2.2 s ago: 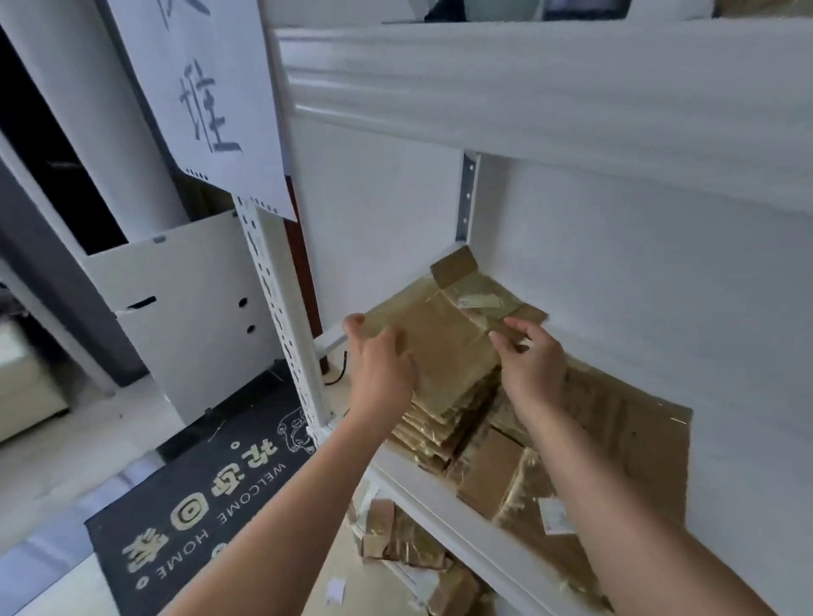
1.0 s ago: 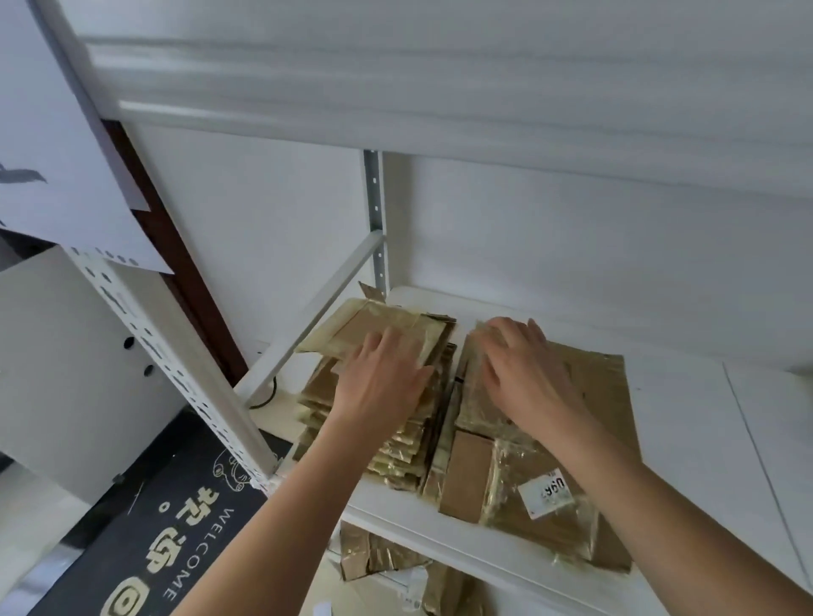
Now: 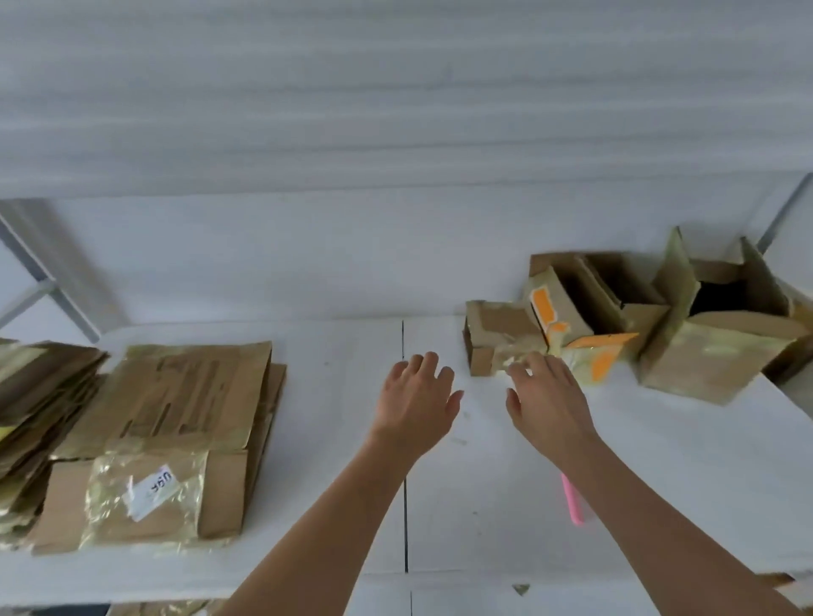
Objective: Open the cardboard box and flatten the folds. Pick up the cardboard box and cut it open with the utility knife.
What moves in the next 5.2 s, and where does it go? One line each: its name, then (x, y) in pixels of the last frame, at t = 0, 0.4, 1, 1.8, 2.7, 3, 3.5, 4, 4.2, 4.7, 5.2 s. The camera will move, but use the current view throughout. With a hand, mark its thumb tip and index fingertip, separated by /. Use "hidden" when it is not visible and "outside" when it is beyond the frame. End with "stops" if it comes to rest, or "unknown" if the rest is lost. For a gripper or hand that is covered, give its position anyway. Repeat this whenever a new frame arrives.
small brown taped cardboard box: (502, 337) (496, 336) (471, 396) (492, 459) (498, 459) (498, 461) (490, 465) (488, 462) (493, 459) (501, 459) (531, 445)
pink utility knife: (572, 498) (572, 498) (572, 498) (572, 498) (596, 398) (539, 400) (520, 422) (538, 422) (569, 433) (660, 447) (662, 444)
left hand: (458, 387)/(444, 372) (452, 361)/(439, 349) (450, 424)/(448, 425) (477, 440)/(437, 416) (472, 444)/(446, 408) (470, 447)/(445, 409) (464, 454)/(442, 412) (456, 456)/(439, 415) (467, 451)/(449, 410) (482, 437)/(456, 412) (505, 436)/(484, 411)
right hand: (515, 389)/(515, 372) (501, 351)/(495, 320) (525, 411)/(517, 379) (505, 509)/(481, 431) (567, 394)/(567, 390) (498, 395)/(496, 396) (487, 414)/(490, 418) (499, 436)/(516, 446) (521, 443)/(539, 454) (594, 453)/(608, 468) (615, 414)/(614, 413)

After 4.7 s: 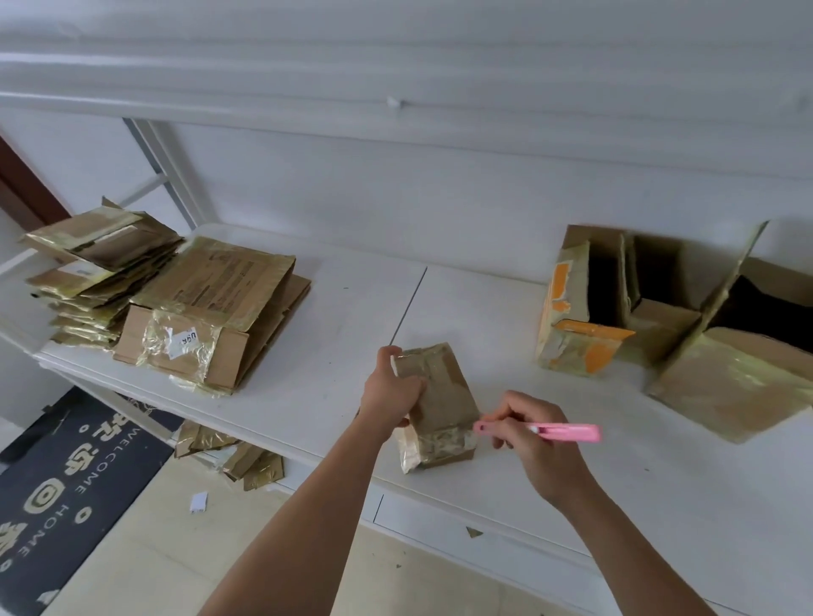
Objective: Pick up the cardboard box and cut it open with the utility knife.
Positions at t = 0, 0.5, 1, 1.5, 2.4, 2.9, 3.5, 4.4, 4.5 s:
small brown taped cardboard box: (434, 405) (470, 404) (466, 432) (467, 432) (467, 432) (469, 431) (457, 419) (444, 432) (444, 432)
pink utility knife: (540, 431) (554, 432) (558, 456) (561, 448) (560, 472) (586, 436) (577, 448) (540, 437) (539, 436)
left hand: (417, 380)/(405, 352) (440, 386)/(432, 360) (441, 401)/(450, 365) (475, 432)/(464, 377) (472, 432)/(464, 377) (472, 428)/(475, 383) (476, 438)/(483, 408) (450, 431)/(466, 387) (450, 430)/(466, 386)
right hand: (485, 418)/(492, 435) (534, 394)/(532, 393) (531, 417)/(526, 417) (532, 417)/(528, 417) (527, 440)/(530, 455) (553, 405)/(551, 411) (552, 417)/(548, 416) (510, 406)/(505, 409) (508, 405)/(505, 409)

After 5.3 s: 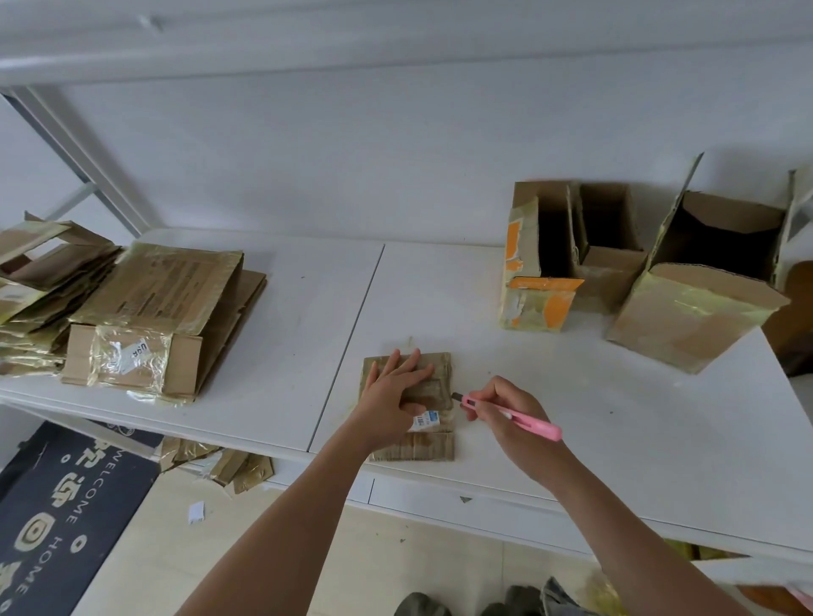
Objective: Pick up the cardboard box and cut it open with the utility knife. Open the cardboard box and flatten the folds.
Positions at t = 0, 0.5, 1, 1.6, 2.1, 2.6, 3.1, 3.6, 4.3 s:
small brown taped cardboard box: (409, 406) (405, 404) (375, 398) (366, 402) (368, 400) (377, 397) (382, 395) (361, 388) (364, 374)
pink utility knife: (511, 417) (538, 415) (526, 410) stops
left hand: (412, 402)/(428, 357) (401, 409)/(433, 374) (357, 388)/(352, 353) (369, 399)/(343, 362) (367, 399)/(343, 362) (366, 401)/(345, 363) (383, 387)/(348, 368) (336, 408)/(300, 351) (344, 373)/(321, 357)
right hand: (476, 403)/(478, 414) (547, 413)/(526, 382) (405, 392)/(399, 366) (362, 393)/(394, 370) (386, 375)/(397, 381) (403, 390)/(413, 373) (400, 393)/(412, 390) (401, 384)/(404, 355) (377, 369)/(425, 321)

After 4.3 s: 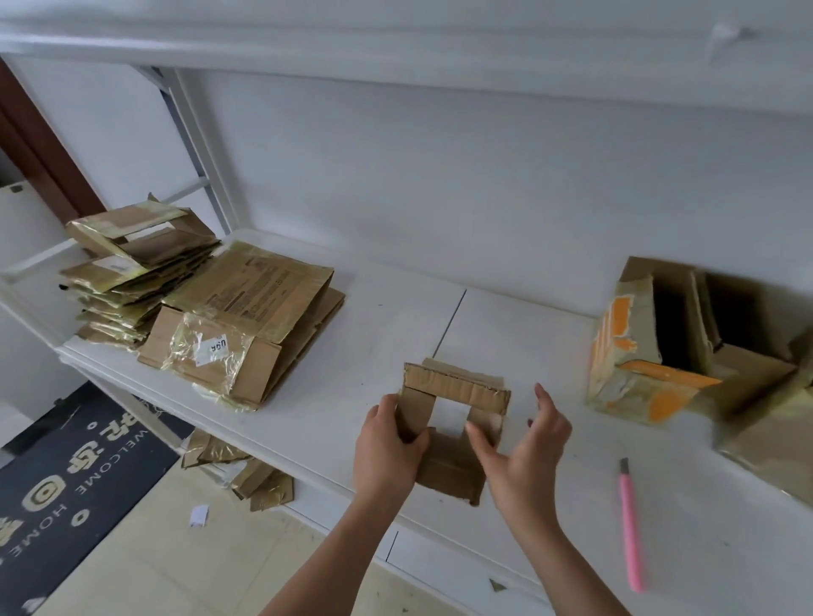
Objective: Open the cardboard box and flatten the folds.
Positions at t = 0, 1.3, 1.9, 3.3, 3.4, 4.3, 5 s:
small brown taped cardboard box: (451, 429) (423, 453) (427, 448) (220, 208) (222, 195) (161, 277) (163, 274)
left hand: (427, 422)/(406, 398) (376, 448)/(379, 404) (377, 445)/(392, 417) (52, 208)/(60, 193) (66, 224)/(84, 200) (125, 286)/(140, 264) (129, 285)/(143, 262)
right hand: (469, 428)/(531, 387) (431, 474)/(436, 437) (428, 466)/(443, 441) (176, 210)/(208, 193) (180, 196)/(212, 182) (149, 272)/(165, 251) (149, 279)/(155, 261)

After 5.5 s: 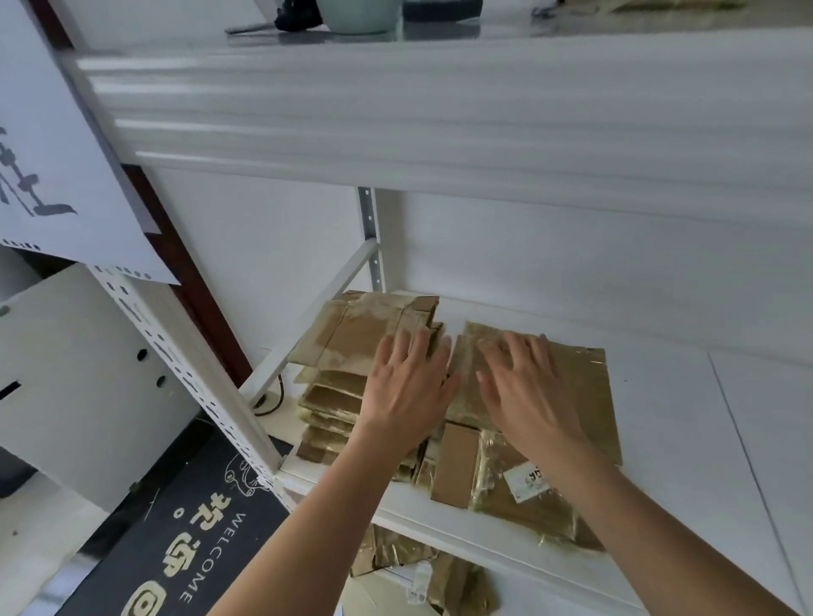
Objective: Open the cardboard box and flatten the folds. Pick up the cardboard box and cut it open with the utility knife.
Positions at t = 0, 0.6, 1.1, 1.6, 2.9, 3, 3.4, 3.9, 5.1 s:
left hand: (457, 370)/(440, 338) outside/(806, 454) outside outside outside outside outside outside outside
right hand: (486, 373)/(489, 348) outside outside outside outside outside outside outside outside

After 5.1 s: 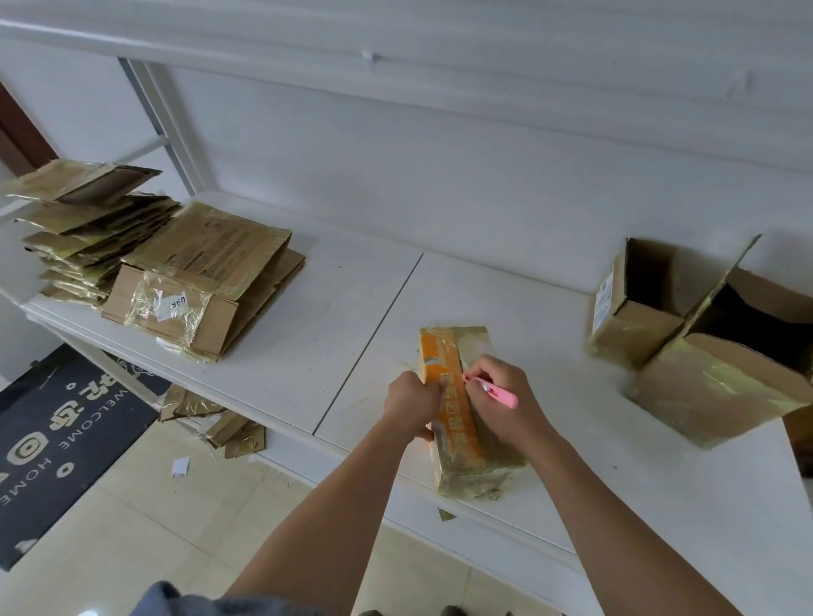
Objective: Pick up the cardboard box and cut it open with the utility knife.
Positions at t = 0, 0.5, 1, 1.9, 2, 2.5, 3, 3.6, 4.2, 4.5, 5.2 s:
pink utility knife: (492, 390) (568, 505) (616, 503) (587, 435) (583, 433) (590, 467) (629, 463) (554, 438) (566, 423) (551, 434) (542, 404)
cardboard box with orange print: (467, 409) (474, 409) (495, 405) (456, 385) (457, 385) (454, 386) (456, 387) (423, 400) (447, 407) (421, 392) (419, 393)
left hand: (442, 381)/(431, 399) (447, 375)/(438, 392) (479, 392)/(476, 359) (493, 415)/(493, 367) (489, 418)/(492, 367) (488, 416)/(493, 366) (493, 416)/(495, 368) (463, 384)/(424, 354) (425, 423)/(489, 379) (443, 417)/(464, 369) (444, 422)/(460, 371)
right hand: (467, 380)/(467, 387) (527, 477)/(521, 486) (596, 455)/(589, 455) (554, 400)/(553, 398) (553, 399)/(551, 398) (552, 427)/(551, 441) (586, 421)/(584, 430) (528, 407)/(525, 410) (545, 389)/(543, 391) (525, 399)/(521, 403) (511, 381)/(509, 389)

